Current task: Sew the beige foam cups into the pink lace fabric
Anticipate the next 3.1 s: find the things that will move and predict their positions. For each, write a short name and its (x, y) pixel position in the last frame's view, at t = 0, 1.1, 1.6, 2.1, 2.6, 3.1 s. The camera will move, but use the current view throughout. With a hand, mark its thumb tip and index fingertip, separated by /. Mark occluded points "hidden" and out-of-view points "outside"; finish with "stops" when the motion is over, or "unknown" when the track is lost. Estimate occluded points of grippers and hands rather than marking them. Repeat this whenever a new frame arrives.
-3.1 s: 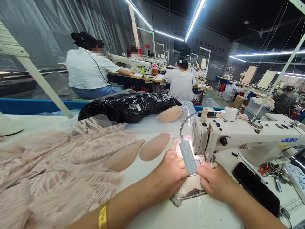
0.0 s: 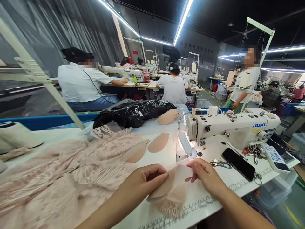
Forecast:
beige foam cup with pink lace: (171, 190) (167, 161) (166, 162) (167, 163) (170, 153) (171, 151)
left hand: (170, 175)/(164, 185) (173, 177)/(179, 181) (176, 170)/(180, 177) (182, 168)/(184, 174) (183, 159)/(187, 163) (183, 159)/(188, 162)
right hand: (191, 161)/(186, 169) (189, 168)/(188, 173) (196, 165)/(189, 168) (197, 164)/(190, 167) (199, 164)/(192, 165) (199, 164)/(193, 166)

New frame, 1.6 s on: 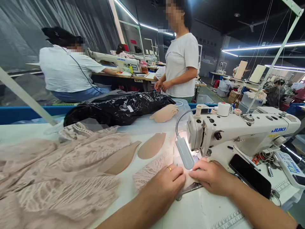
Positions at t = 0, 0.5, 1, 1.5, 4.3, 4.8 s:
beige foam cup with pink lace: (162, 172) (163, 171) (167, 159) (168, 156) (168, 228) (193, 207)
left hand: (174, 182)/(179, 191) (181, 179)/(183, 185) (184, 168)/(188, 173) (184, 168)/(190, 172) (164, 208)/(174, 194) (182, 224)/(188, 218)
right hand: (199, 174)/(190, 178) (200, 174)/(191, 177) (202, 172)/(194, 174) (202, 173)/(195, 176) outside/(190, 180) (193, 178)/(193, 185)

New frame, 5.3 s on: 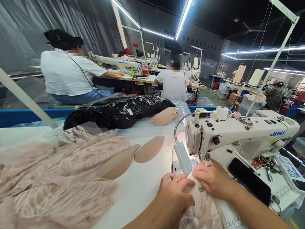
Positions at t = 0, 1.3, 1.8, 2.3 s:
beige foam cup with pink lace: (196, 202) (195, 196) (191, 194) (188, 188)
right hand: (200, 177)/(196, 184) (205, 173)/(198, 178) (201, 178)/(197, 188) (204, 174)/(196, 177)

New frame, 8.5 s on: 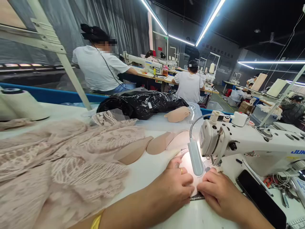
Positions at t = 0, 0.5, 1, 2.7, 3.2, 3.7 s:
beige foam cup with pink lace: (179, 141) (179, 141) (181, 134) hidden outside hidden
beige foam cup with pink lace: (190, 167) (188, 162) (185, 150) hidden outside outside
left hand: (190, 190)/(185, 197) (188, 180)/(187, 188) (171, 150)/(177, 154) unknown
right hand: (205, 188)/(202, 195) (205, 181)/(202, 188) (206, 178)/(204, 183) (205, 179)/(199, 182) outside outside

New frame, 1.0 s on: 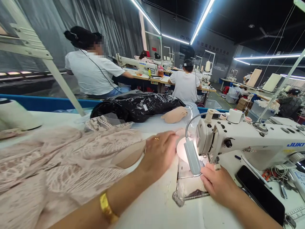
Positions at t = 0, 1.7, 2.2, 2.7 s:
beige foam cup with pink lace: (179, 135) hidden outside hidden
beige foam cup with pink lace: (184, 150) hidden outside outside
right hand: (206, 176)/(204, 182) (205, 178)/(199, 180) outside outside

